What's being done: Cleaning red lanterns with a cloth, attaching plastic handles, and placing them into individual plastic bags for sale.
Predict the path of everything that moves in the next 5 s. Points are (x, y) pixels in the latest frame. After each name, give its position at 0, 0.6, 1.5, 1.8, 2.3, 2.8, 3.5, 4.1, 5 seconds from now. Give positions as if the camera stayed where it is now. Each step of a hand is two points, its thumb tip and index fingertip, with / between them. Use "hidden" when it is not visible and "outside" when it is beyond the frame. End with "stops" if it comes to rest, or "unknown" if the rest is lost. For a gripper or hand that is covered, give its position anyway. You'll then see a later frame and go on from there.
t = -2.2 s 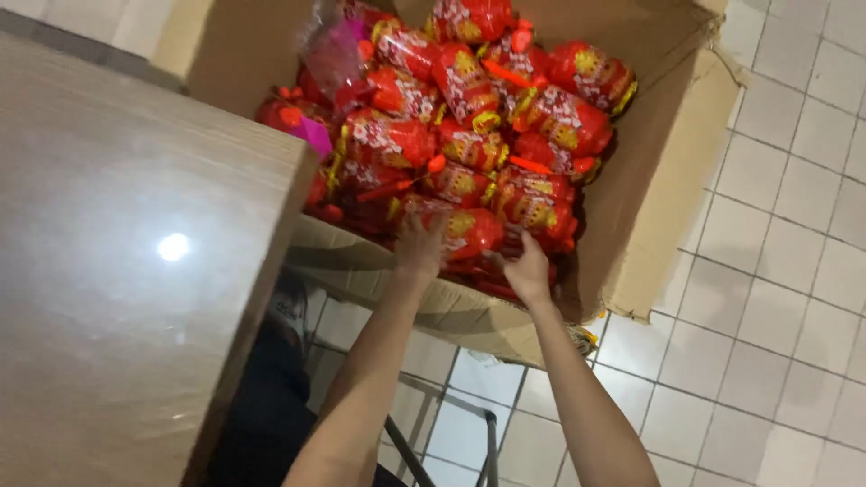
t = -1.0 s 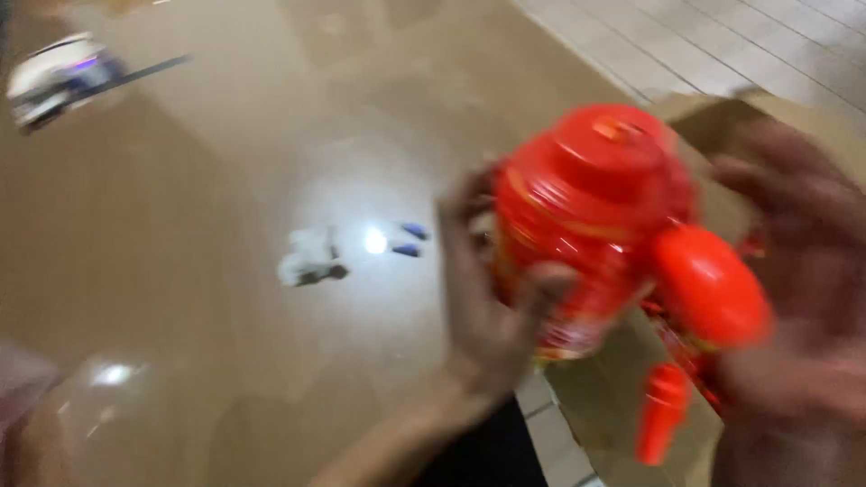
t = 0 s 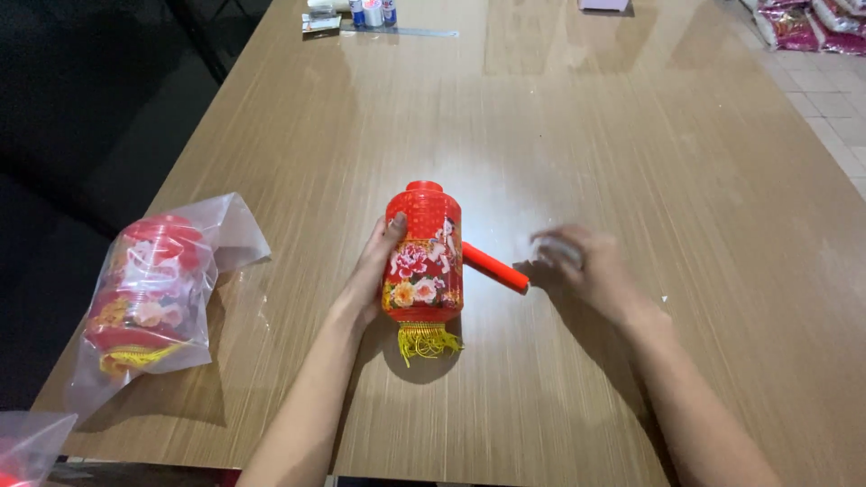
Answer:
red plastic lantern with yellow tassel: (424, 260) (440, 276) (438, 241) (450, 266) (429, 257) (453, 262) (427, 252) (475, 291) (467, 269)
orange-red plastic handle tube: (495, 269) (505, 275) (520, 283) (522, 286) (508, 281) (504, 269) (498, 252) (591, 284) (553, 266)
white wiping cloth: (558, 249) (490, 213) (480, 238) (463, 250) (479, 241) (478, 245) (453, 259) (528, 214) (508, 219)
left hand: (406, 214)/(413, 210) (424, 224)/(439, 208) (387, 213)/(399, 196) (452, 250)/(440, 211) (386, 233)/(423, 224) (417, 229)/(454, 238) (387, 226)/(432, 224) (437, 253)/(475, 262) (435, 246)/(471, 253)
right hand: (543, 256)/(533, 243) (471, 289)/(461, 202) (466, 287)/(454, 241) (450, 335)/(447, 241) (436, 309)/(466, 235) (472, 351)/(453, 241) (420, 340)/(423, 269) (518, 271)/(527, 197) (502, 287)/(502, 203)

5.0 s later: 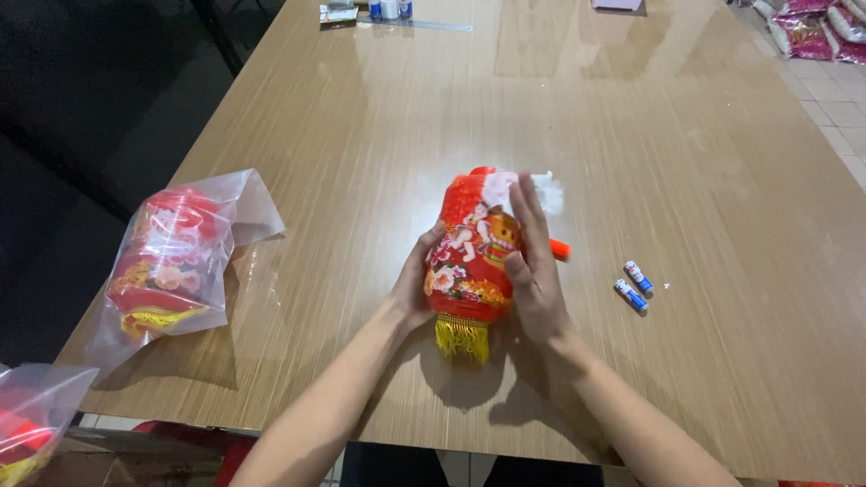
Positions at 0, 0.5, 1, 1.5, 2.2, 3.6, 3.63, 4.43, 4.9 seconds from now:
red plastic lantern with yellow tassel: (474, 250) (418, 214) (425, 207) (425, 214) (446, 211) (455, 228) (458, 231) (434, 222) (483, 263)
orange-red plastic handle tube: (558, 249) (479, 208) (488, 205) (482, 212) hidden hidden hidden (489, 207) (598, 224)
white wiping cloth: (517, 191) (466, 226) (456, 242) (457, 274) (467, 265) (503, 224) (501, 224) (483, 221) (529, 198)
left hand: (444, 225)/(478, 236) (378, 202)/(417, 199) (382, 191)/(431, 194) (373, 197)/(430, 195) (409, 204)/(409, 209) (419, 199)/(464, 202) (421, 203)/(463, 208) (400, 203)/(436, 202) (462, 234)/(485, 227)
right hand: (508, 258)/(510, 181) (437, 302)/(454, 226) (429, 296)/(414, 272) (463, 296)/(466, 290) (465, 274)/(468, 267) (513, 236)/(505, 217) (512, 236)/(501, 214) (488, 256)/(470, 218) (537, 231)/(532, 182)

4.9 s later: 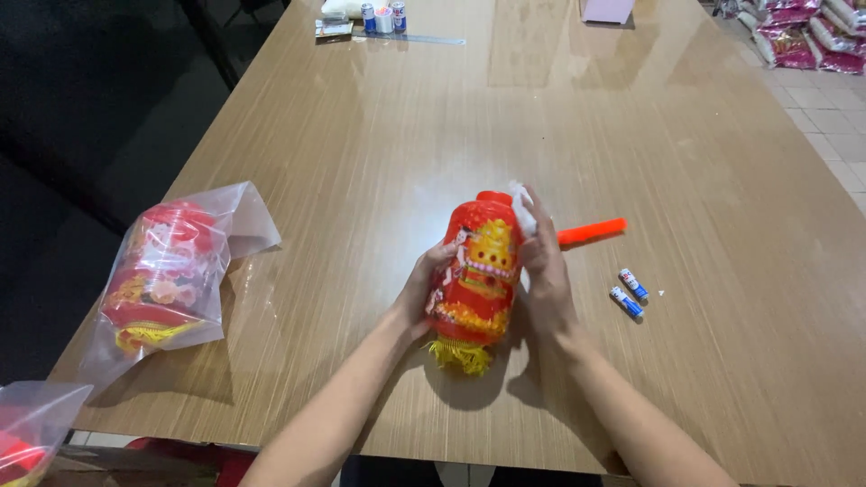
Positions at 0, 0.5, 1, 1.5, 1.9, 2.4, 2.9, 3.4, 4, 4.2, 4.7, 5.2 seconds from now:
red plastic lantern with yellow tassel: (478, 272) (481, 274) (466, 244) (468, 235) (457, 253) (410, 228) (447, 241) (391, 218) (441, 298) (428, 327) (434, 311) (432, 315)
orange-red plastic handle tube: (590, 233) (574, 233) (579, 228) (599, 234) (553, 234) (508, 220) (515, 210) (488, 204) (512, 233) (522, 244) (539, 233) (553, 223)
white wiping cloth: (522, 208) (535, 204) (509, 223) (545, 220) (486, 216) (459, 235) (477, 224) (453, 291) (522, 211) (456, 246) (540, 249) (526, 249)
left hand: (456, 244)/(479, 237) (458, 260)/(468, 204) (473, 288)/(476, 214) (479, 279)/(440, 189) (432, 232)/(428, 176) (378, 222)/(399, 214) (414, 216)/(446, 227) (337, 207)/(388, 205) (394, 215)/(445, 216) (397, 218)/(449, 219) (404, 246)/(462, 233) (407, 272)/(471, 240)
right hand: (530, 240)/(524, 192) (547, 220)/(516, 193) (504, 257)/(510, 201) (541, 222)/(555, 188) (491, 261)/(499, 195) (447, 295)/(470, 225) (484, 279)/(489, 207) (445, 306)/(445, 273) (516, 252)/(524, 203) (497, 283)/(460, 253) (508, 257)/(521, 248) (506, 266)/(518, 254)

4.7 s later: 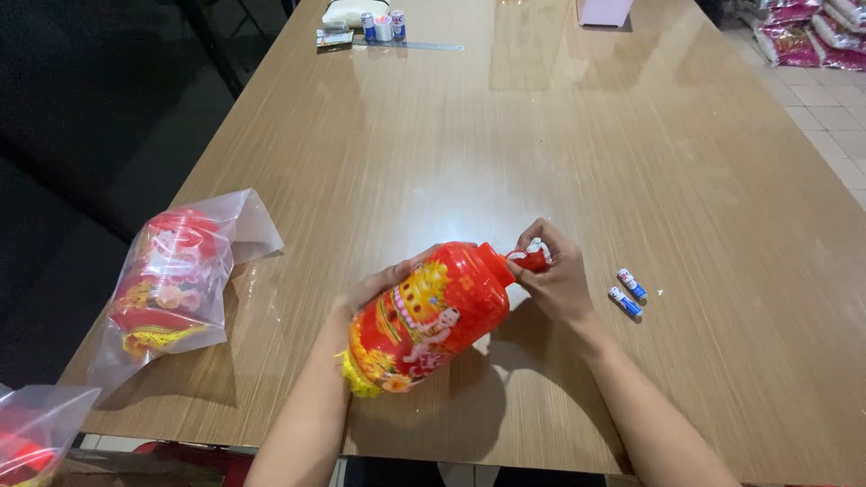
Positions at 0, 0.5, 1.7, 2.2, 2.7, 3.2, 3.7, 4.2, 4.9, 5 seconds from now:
red plastic lantern with yellow tassel: (430, 315) (426, 322) (432, 316) (437, 302) (433, 301) (438, 299) (434, 292) (434, 289) (434, 294) (436, 298)
orange-red plastic handle tube: (534, 236) (549, 226) hidden (566, 231) (570, 250) (568, 248) (565, 245) (561, 243) (546, 260) (551, 259)
white wiping cloth: (536, 252) (522, 252) (526, 240) (520, 245) (521, 242) (546, 231) (527, 240) (506, 228) (509, 291) (509, 301)
left hand: (399, 251)/(458, 238) (401, 277)/(466, 244) (408, 277)/(470, 246) (406, 262)/(463, 232) (404, 258)/(463, 231) (404, 255)/(457, 224) (367, 281)/(406, 252) (372, 285)/(406, 253) (374, 293)/(403, 255) (375, 294)/(402, 256)
right hand: (505, 260)/(517, 251) (503, 269)/(515, 257) (499, 266)/(529, 232) (498, 253)/(517, 235) (504, 261)/(518, 254) (503, 252)/(544, 234) (507, 244)/(518, 229) (508, 249)/(506, 208) (506, 252)/(476, 230) (499, 248)/(465, 226)

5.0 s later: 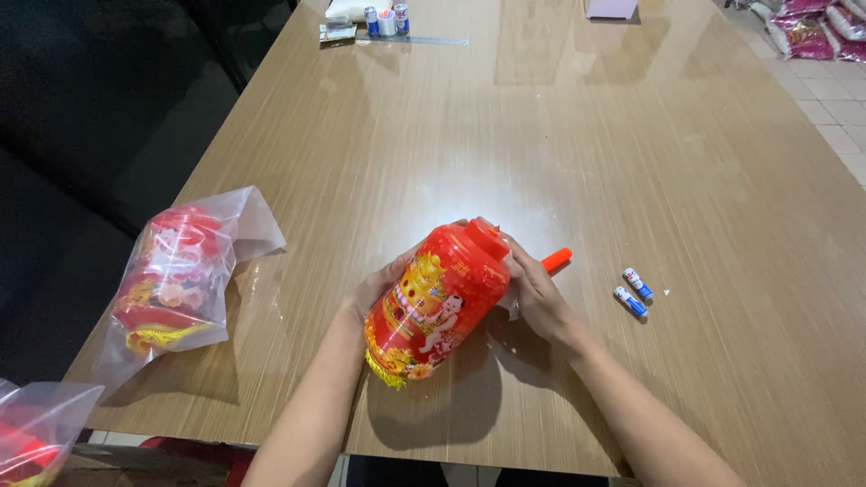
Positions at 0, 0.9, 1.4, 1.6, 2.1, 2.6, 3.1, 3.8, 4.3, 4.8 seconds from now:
red plastic lantern with yellow tassel: (437, 299) (417, 286) (397, 239) (408, 244) (382, 241) stops
orange-red plastic handle tube: (555, 260) (531, 259) (521, 259) (524, 260) (514, 278) (507, 287) (500, 272) (497, 272) (479, 251) (489, 247)
white wiping cloth: (511, 302) (510, 263) (525, 257) (527, 256) (523, 263) (507, 268) (505, 258) (519, 250) (502, 256) (519, 252)
left hand: (376, 294)/(404, 254) (404, 258)/(428, 202) (407, 270)/(416, 205) (423, 282)/(433, 217) (483, 286)/(506, 266) (484, 278)/(494, 268) (472, 259)/(478, 251) (484, 269)/(483, 255) (464, 250)/(457, 236) (464, 245)/(461, 239)
right hand: (501, 249)/(466, 225) (510, 265)/(497, 254) (507, 269)/(521, 244) (508, 257)/(519, 244) (491, 273)/(515, 237) (487, 293)/(490, 247) (492, 255)/(488, 239) (520, 228)/(519, 227) (485, 264)/(480, 242) (500, 263)/(505, 243)

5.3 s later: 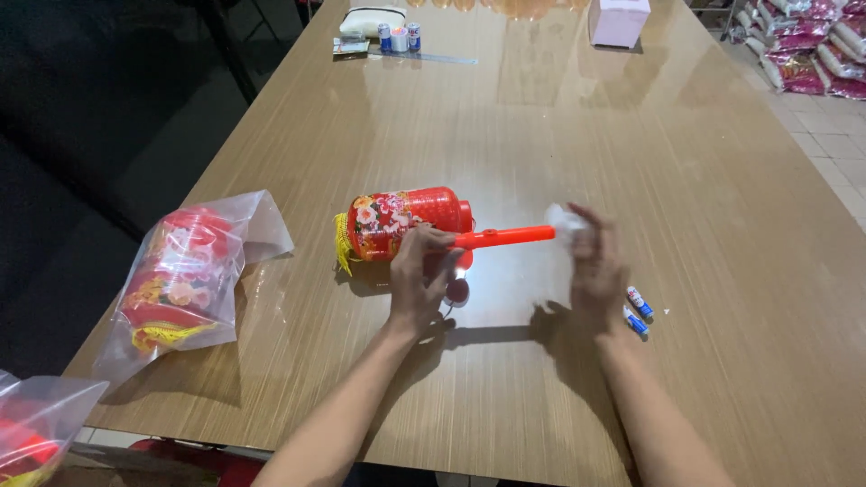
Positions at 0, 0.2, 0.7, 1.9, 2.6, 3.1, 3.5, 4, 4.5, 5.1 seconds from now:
orange-red plastic handle tube: (511, 237) (508, 250) (500, 245) (514, 264) (511, 255) (511, 256) (510, 259) (535, 238) (499, 262) (498, 264)
white wiping cloth: (568, 226) (546, 234) (541, 228) (552, 280) stops
left hand: (464, 250)/(452, 243) (481, 268)/(465, 261) (478, 262)/(461, 257) (478, 270)/(484, 252) (466, 271)/(463, 259) (465, 265)/(468, 254) (466, 264)/(468, 262) (487, 295)/(479, 275) (491, 287)/(489, 265) (494, 284)/(488, 266)
right hand: (579, 232)/(570, 207) (544, 235)/(553, 214) (513, 252)/(515, 226) (527, 268)/(525, 263) (538, 260)/(526, 242) (523, 268)/(520, 245) (518, 268)/(515, 252) (520, 258)/(560, 221) (509, 278)/(516, 240) (618, 319)/(616, 301)

